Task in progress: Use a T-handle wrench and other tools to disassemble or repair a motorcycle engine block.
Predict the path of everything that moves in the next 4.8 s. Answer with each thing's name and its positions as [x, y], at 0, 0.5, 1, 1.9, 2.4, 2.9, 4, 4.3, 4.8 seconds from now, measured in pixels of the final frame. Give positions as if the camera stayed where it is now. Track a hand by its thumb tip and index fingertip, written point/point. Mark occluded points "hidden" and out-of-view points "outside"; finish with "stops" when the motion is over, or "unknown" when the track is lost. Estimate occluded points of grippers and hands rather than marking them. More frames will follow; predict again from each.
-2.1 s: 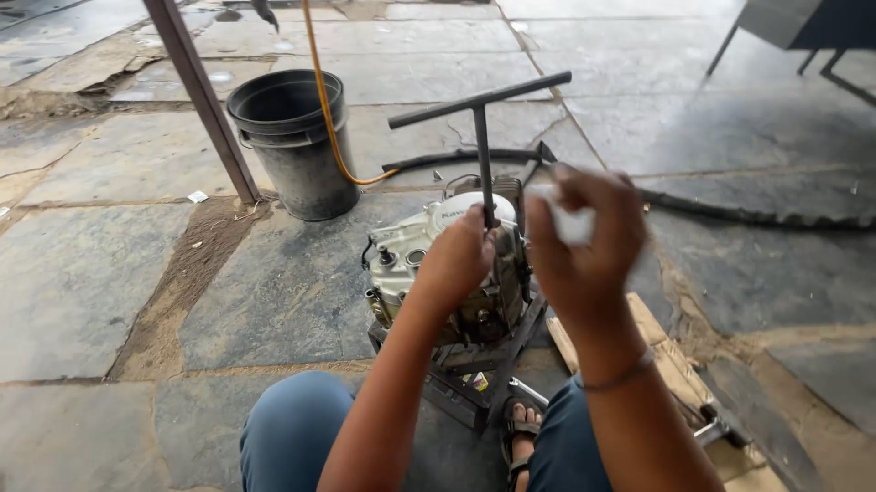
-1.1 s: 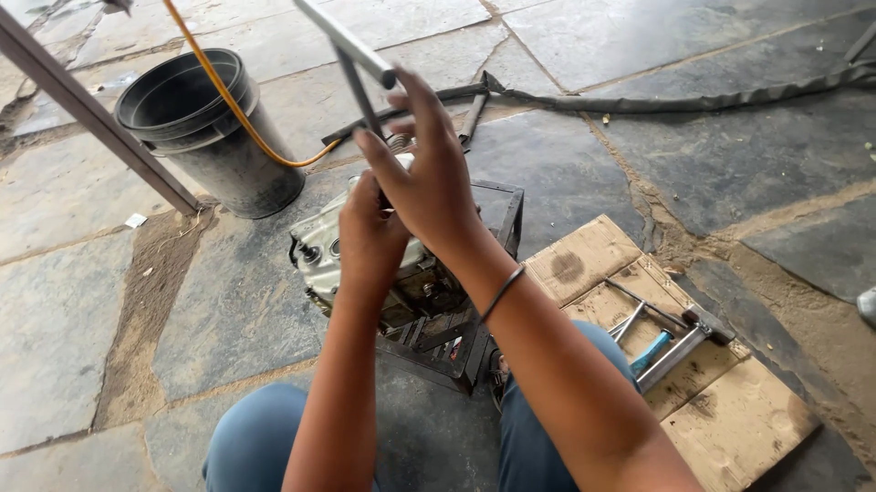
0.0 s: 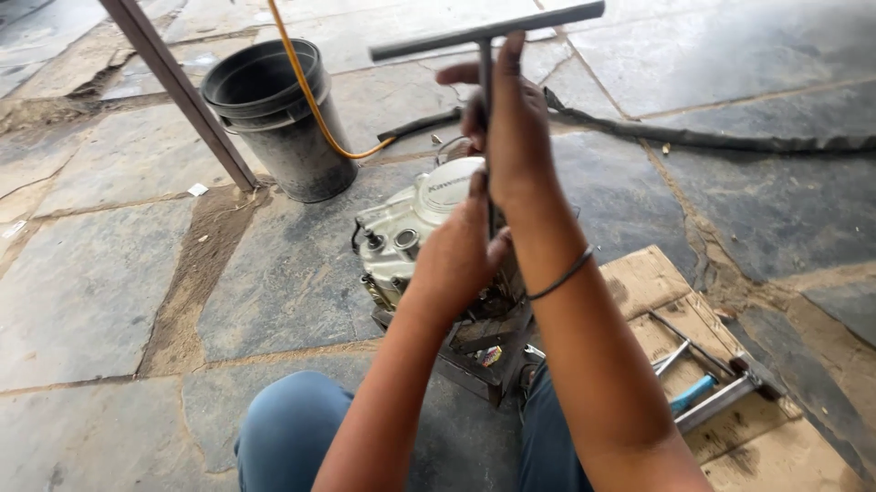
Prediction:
metal T-handle wrench: [486, 85] [526, 99] [611, 94] [530, 123] [524, 144] [555, 138] [560, 136] [550, 124] [494, 106]
left hand: [506, 233]/[469, 169] [538, 235]/[491, 158] [562, 256]/[535, 174] [498, 285]/[460, 219] [503, 288]/[470, 227] [515, 295]/[498, 235] [526, 274]/[485, 221] [524, 231]/[511, 200] [507, 204]/[494, 178]
right hand: [519, 47]/[447, 85] [526, 41]/outside [697, 22]/[623, 68] [531, 79]/[540, 44] [529, 89]/[515, 72] [578, 86]/[555, 78] [621, 89]/[574, 57] [612, 58]/[549, 105] [469, 82]/[464, 112]

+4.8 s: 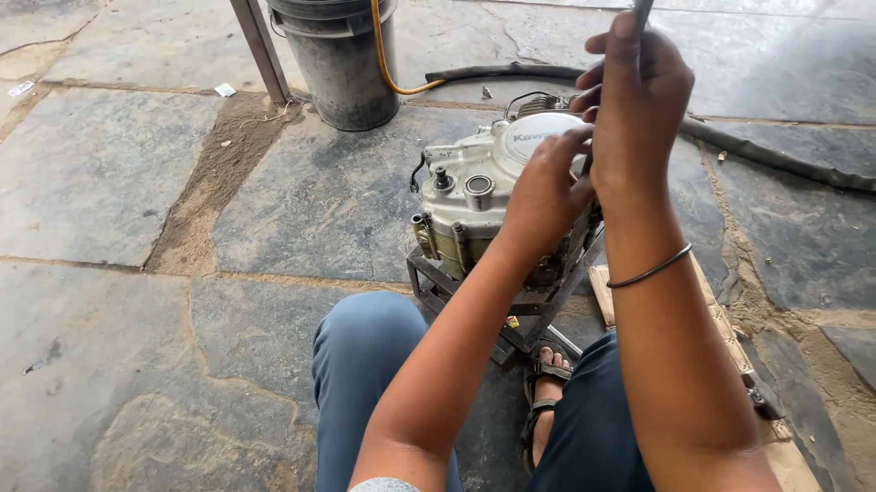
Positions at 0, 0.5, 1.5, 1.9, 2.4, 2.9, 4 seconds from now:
metal T-handle wrench: [627, 61] [617, 105] [553, 115] [507, 124] [600, 136] [577, 115] [519, 125]
left hand: [595, 174]/[589, 143] [611, 168]/[596, 120] [432, 157]/[417, 152] [434, 178]/[421, 167] [413, 216]/[417, 216] [418, 212]/[420, 209] [480, 210]/[475, 206]
right hand: [631, 23]/[593, 60] [621, 40]/[602, 63] [566, 42]/[549, 56] [516, 81]/[499, 92] [604, 107]/[583, 108] [552, 121]/[533, 119] [496, 137]/[474, 138]

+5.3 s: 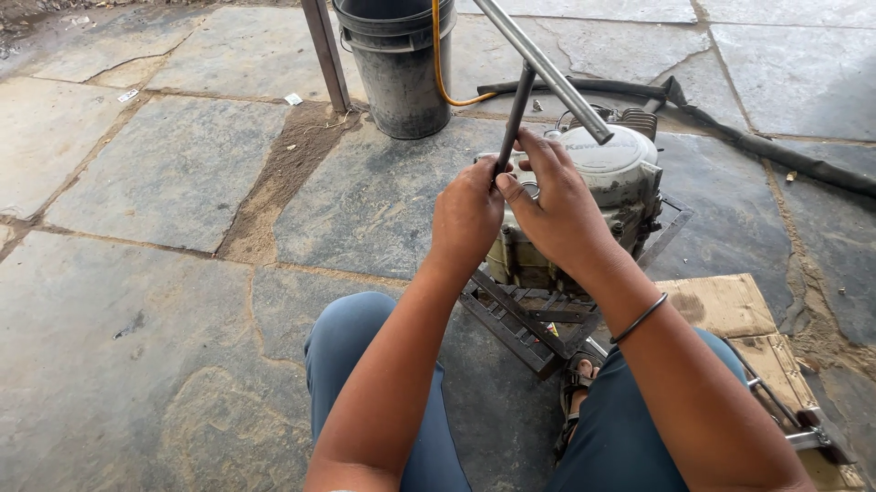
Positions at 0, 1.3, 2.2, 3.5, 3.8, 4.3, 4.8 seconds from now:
metal T-handle wrench: [521, 98] [508, 109] [511, 112] [514, 115] [522, 114] stops
right hand: [501, 179]/[515, 128] [492, 191]/[511, 140] [494, 195]/[511, 142] [495, 196]/[509, 144] [500, 197]/[510, 145] stops

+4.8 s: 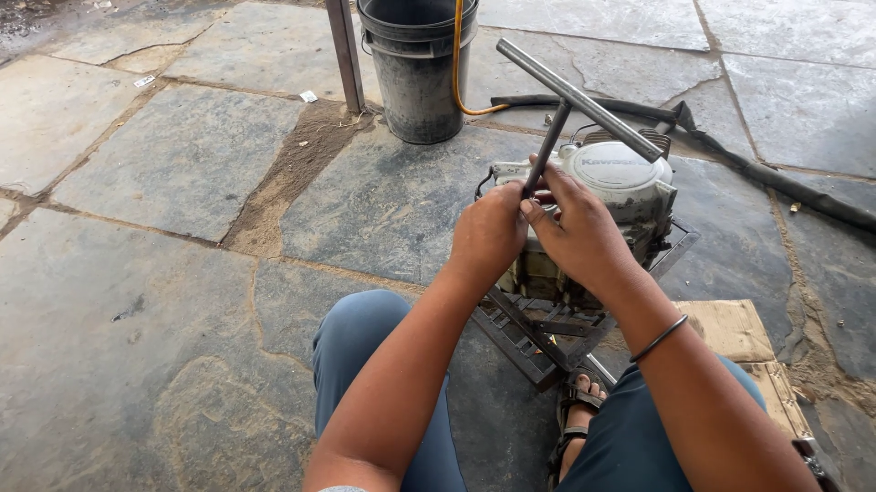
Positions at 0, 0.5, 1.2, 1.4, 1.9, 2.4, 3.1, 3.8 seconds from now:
metal T-handle wrench: [554, 130] [555, 130] [556, 131] [556, 131] [555, 131] [554, 131] [555, 131] [525, 103]
left hand: [521, 209]/[525, 191] [521, 208]/[526, 189] [520, 208]/[525, 191] [521, 209]/[526, 190] [520, 208]/[524, 192] [521, 208]/[525, 193] [520, 208]/[525, 192] [515, 183]/[515, 173]

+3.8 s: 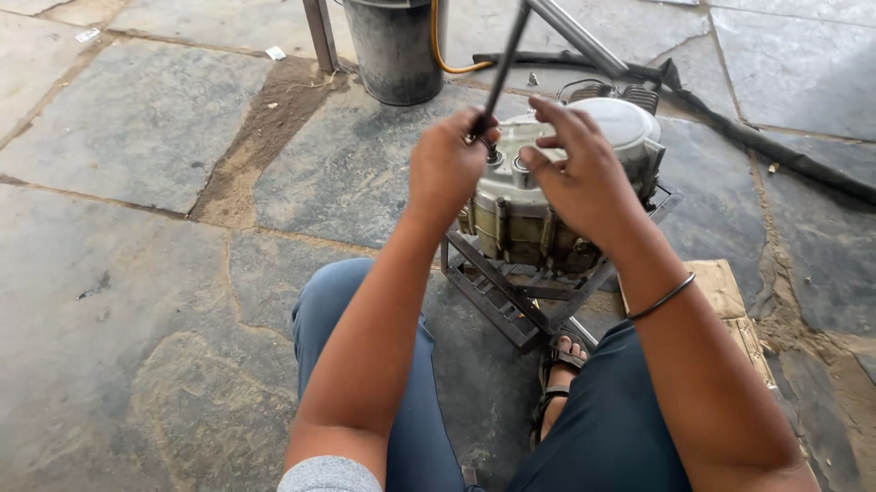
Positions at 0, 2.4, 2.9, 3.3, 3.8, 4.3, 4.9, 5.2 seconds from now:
metal T-handle wrench: [509, 49] [466, 72] [469, 41] [479, 59] [469, 68] [468, 37] [473, 43] [503, 9]
left hand: [498, 140]/[499, 129] [456, 125]/[465, 109] [457, 134]/[456, 115] [483, 115]/[461, 105] [333, 17]/outside [400, 57]/[410, 3] [624, 148]/[582, 46] [558, 118]/[535, 63]

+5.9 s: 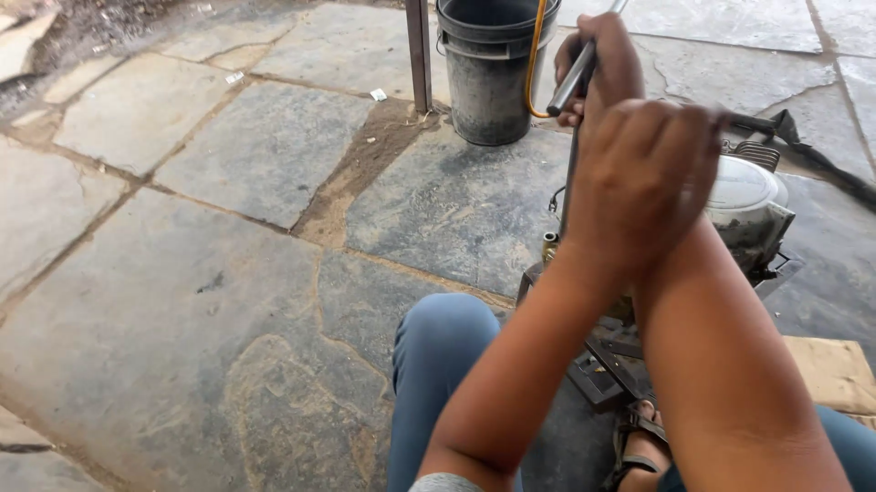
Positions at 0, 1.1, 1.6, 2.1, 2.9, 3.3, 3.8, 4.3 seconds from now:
metal T-handle wrench: [578, 109] hidden hidden hidden [612, 103] [598, 84] [593, 98] [572, 116]
left hand: [713, 126]/[701, 124] [586, 145]/[572, 110] unknown

